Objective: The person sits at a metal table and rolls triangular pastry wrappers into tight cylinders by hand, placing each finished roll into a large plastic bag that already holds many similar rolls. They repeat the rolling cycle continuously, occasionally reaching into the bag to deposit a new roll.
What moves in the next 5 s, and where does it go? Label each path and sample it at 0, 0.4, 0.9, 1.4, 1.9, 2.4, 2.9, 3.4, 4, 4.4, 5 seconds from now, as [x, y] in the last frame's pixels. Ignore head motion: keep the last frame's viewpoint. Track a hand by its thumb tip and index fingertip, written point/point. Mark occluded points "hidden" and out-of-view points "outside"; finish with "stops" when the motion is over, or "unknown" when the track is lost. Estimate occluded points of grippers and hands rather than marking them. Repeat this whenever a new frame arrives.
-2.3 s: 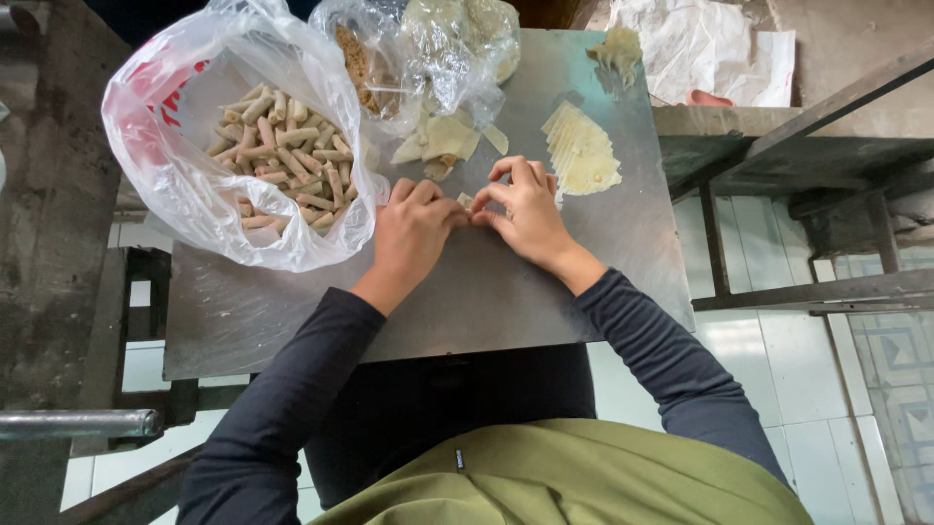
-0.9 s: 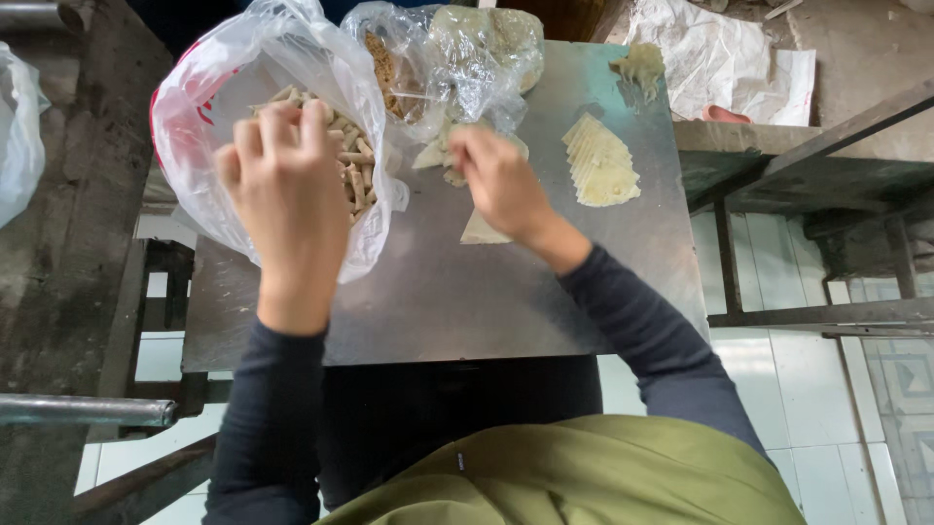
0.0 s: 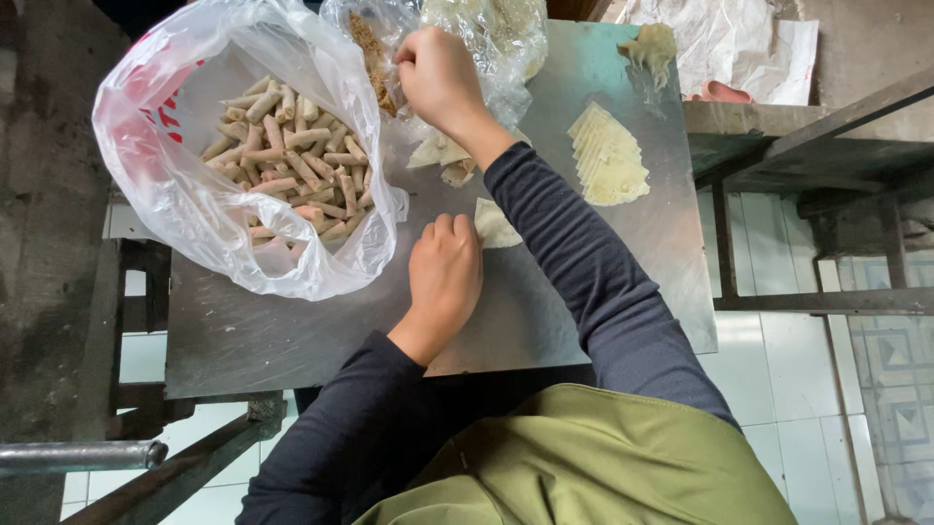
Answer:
triangular pastry wrapper: [496, 226] [496, 226] [472, 243] [473, 247] [477, 249] [481, 247] [476, 244] [478, 242] [468, 241] stops
small clear plastic spoon: hidden [412, 60] [494, 230] [491, 246] [520, 239] [476, 72] hidden hidden hidden hidden hidden
left hand: [476, 237]/[466, 238] [462, 229]/[451, 220] [440, 247]/[431, 230] [442, 250]/[429, 226] [448, 250]/[443, 232] [464, 255]/[456, 242] [462, 262]/[459, 254] [456, 263]/[463, 251] [453, 261]/[466, 250] [462, 244]/[457, 237] [453, 239]/[451, 245]
right hand: [398, 52]/[392, 53] [439, 57]/[431, 50] [529, 235]/[519, 229] [531, 259]/[513, 246] [573, 257]/[549, 242] [490, 85]/[493, 72] [502, 245]/[508, 239] [497, 252]/[504, 229] [481, 258]/[480, 237] [479, 240]/[473, 233] [476, 240]/[482, 232]

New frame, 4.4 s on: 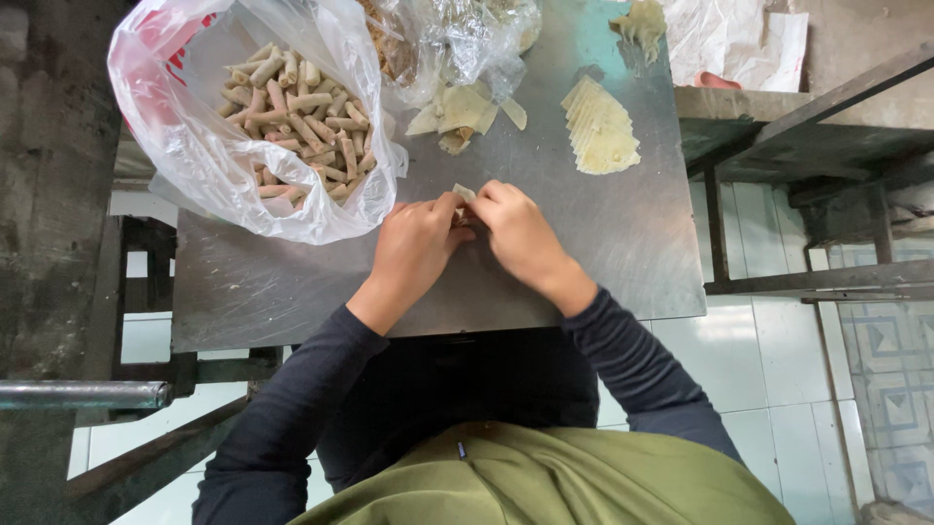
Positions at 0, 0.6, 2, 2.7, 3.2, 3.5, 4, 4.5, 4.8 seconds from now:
triangular pastry wrapper: [464, 204] [463, 203] [482, 163] hidden hidden hidden hidden hidden hidden
triangular pastry wrapper: hidden hidden hidden hidden hidden [584, 141] [483, 198] [488, 212] [481, 216]
triangular pastry wrapper: hidden hidden hidden [615, 134] [666, 118] [666, 128] [577, 162] [571, 168] [566, 174]
left hand: [459, 220]/[454, 213] [450, 216]/[448, 221] [480, 172]/[460, 172] [547, 175]/[545, 159] [577, 145]/[567, 136] [567, 130]/[557, 122] [454, 190]/[448, 178] [460, 206]/[466, 187] [452, 188]/[453, 183]
right hand: [476, 217]/[470, 210] [473, 217]/[478, 209] [602, 135]/[607, 130] [604, 133]/[600, 135] [649, 107]/[649, 105] [656, 114]/[649, 111] [577, 169]/[578, 166] [524, 192]/[521, 179] [675, 100]/[655, 62]

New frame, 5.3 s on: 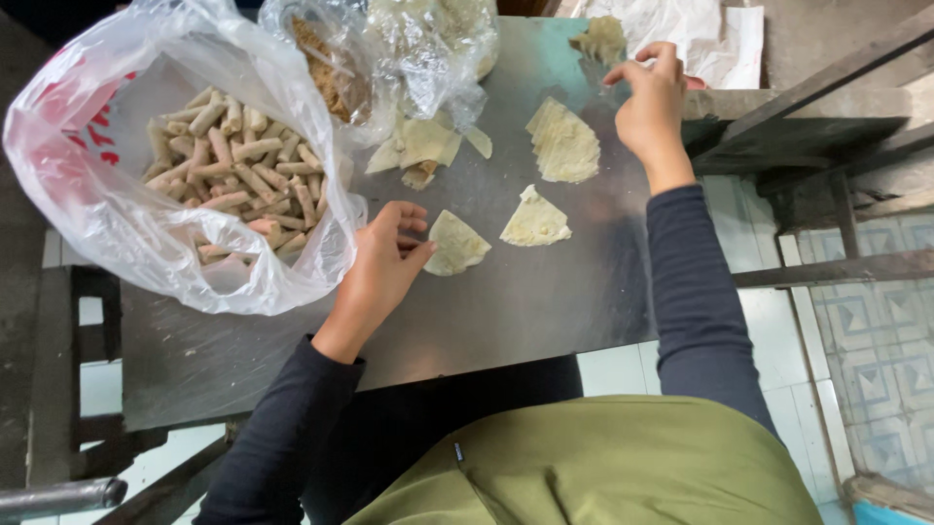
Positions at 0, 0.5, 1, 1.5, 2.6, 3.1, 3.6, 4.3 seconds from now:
small clear plastic spoon: hidden hidden hidden hidden [345, 43] [433, 83] [472, 234] [494, 190]
left hand: [434, 246]/[420, 216] [439, 244]/[423, 216] [437, 239]/[421, 211] [436, 248]/[422, 216] [433, 250]/[421, 224] [431, 245]/[419, 218] [425, 242]/[415, 213] [420, 230]/[421, 214]
right hand: [630, 99]/[600, 81] [482, 237]/[445, 214] [512, 242]/[466, 227] [350, 88]/[343, 41] [351, 21]/[340, 25] [495, 83]/[480, 81] [514, 227]/[501, 225] [536, 197]/[527, 194]

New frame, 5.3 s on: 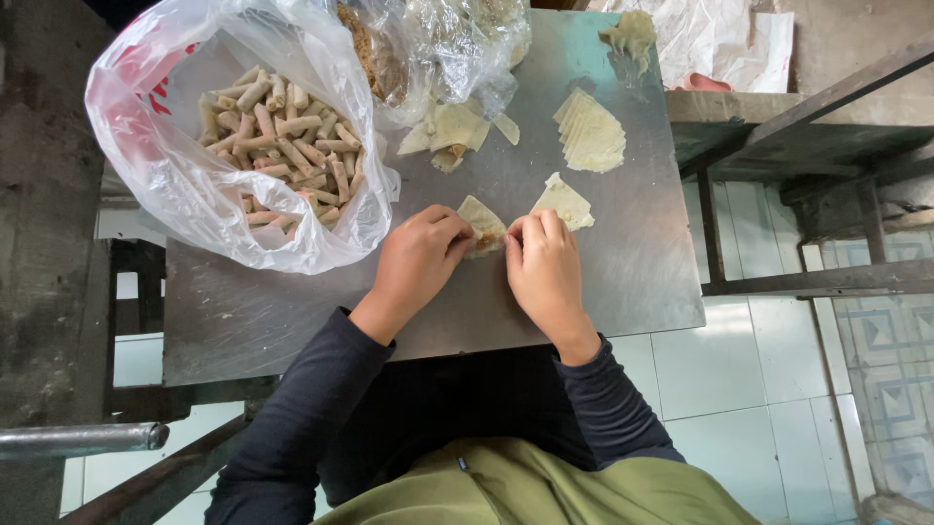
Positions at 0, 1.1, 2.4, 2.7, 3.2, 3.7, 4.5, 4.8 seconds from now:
triangular pastry wrapper: [482, 227] [472, 214] [469, 206] [468, 200] [463, 165] [347, 111] hidden hidden
triangular pastry wrapper: [563, 203] [563, 203] [563, 203] [563, 203] [563, 203] [513, 182] [482, 217] [482, 217]
left hand: [469, 241]/[466, 235] [465, 232]/[462, 216] [459, 210]/[453, 206] [456, 200]/[448, 198] [463, 170]/[448, 156] [322, 121]/[319, 114] [304, 165]/[271, 122] [476, 236]/[457, 229]
right hand: [508, 237]/[513, 232] [486, 225]/[479, 221] [474, 209]/[484, 202] [477, 195]/[484, 190] [513, 149]/[529, 136] [510, 177]/[510, 170] [367, 86]/[368, 85] outside/[371, 6]

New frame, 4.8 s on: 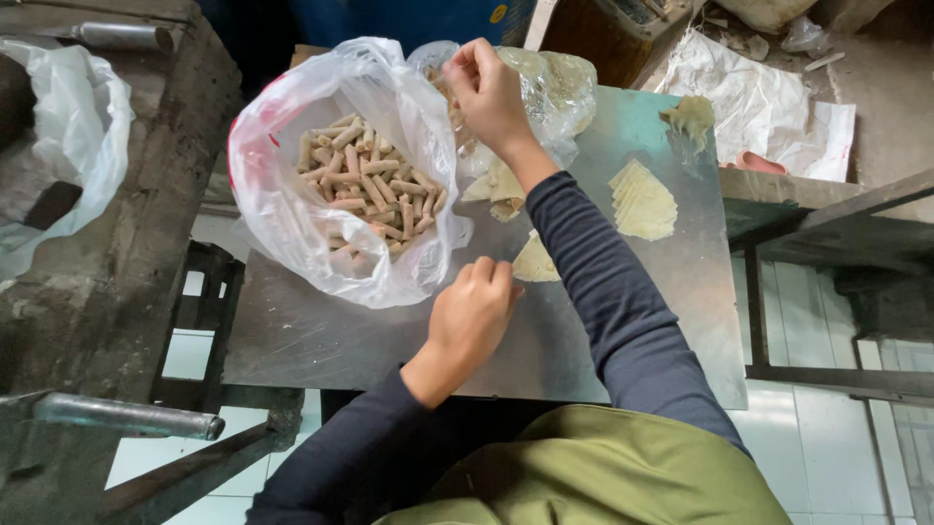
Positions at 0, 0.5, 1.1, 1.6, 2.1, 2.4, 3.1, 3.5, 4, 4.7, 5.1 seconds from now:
small clear plastic spoon: hidden [449, 92] [543, 175] [548, 275] [569, 292] [530, 137] [474, 104] stops
left hand: [520, 283]/[503, 274] [521, 274]/[511, 260] [494, 281]/[486, 263] [488, 272]/[480, 253] [495, 273]/[487, 256] [503, 268]/[495, 258] [510, 284]/[506, 274] [512, 293]/[513, 290] [502, 302]/[512, 291] [507, 303]/[518, 289] [512, 296]/[516, 288]
right hand: [446, 63]/[453, 69] [447, 69]/[444, 65] [590, 192]/[582, 179] [588, 287]/[575, 273] [603, 318]/[588, 302] [539, 138]/[543, 130] [555, 239]/[531, 229] [552, 293]/[559, 281] [549, 288]/[558, 284] [539, 300]/[537, 283] [536, 310]/[529, 286]

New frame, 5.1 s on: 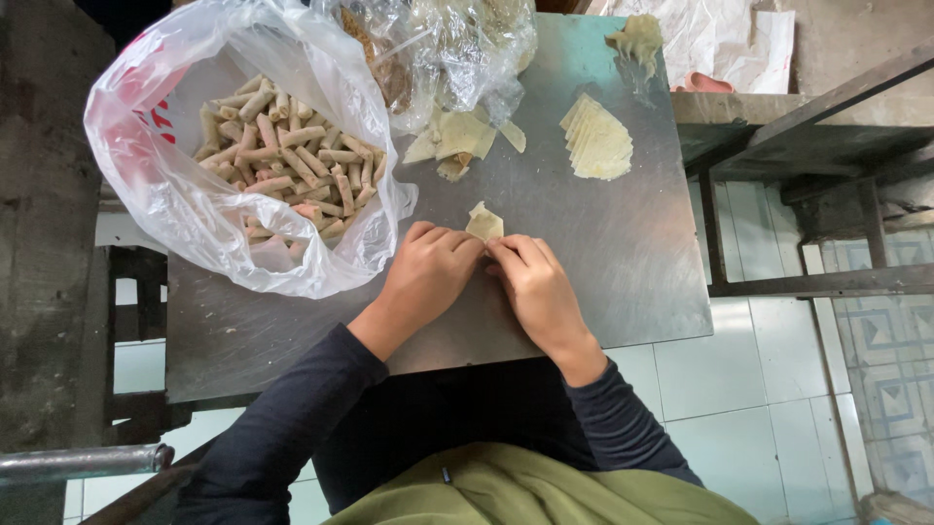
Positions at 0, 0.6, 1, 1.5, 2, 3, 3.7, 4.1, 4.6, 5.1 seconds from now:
triangular pastry wrapper: [485, 227] [478, 232] [481, 225] [478, 217] [478, 219] [486, 193] hidden hidden hidden hidden
triangular pastry wrapper: hidden hidden hidden hidden hidden [592, 149] [577, 145] [568, 134] [616, 111] [493, 212]
left hand: [474, 257]/[477, 248] [469, 248]/[465, 245] [475, 226]/[466, 219] [470, 224]/[464, 218] [468, 223]/[467, 222] [489, 195]/[482, 188] [378, 144]/[396, 124] [548, 159]/[539, 149] [546, 130]/[538, 138] [473, 210]/[466, 199]
right hand: [500, 267]/[491, 244] [490, 244]/[495, 233] [488, 230]/[493, 221] [487, 220]/[493, 213] [490, 222]/[493, 218] [610, 126]/[611, 112] [572, 170]/[578, 160] [573, 139]/[576, 137] [616, 99]/[616, 96] [498, 198]/[493, 199]

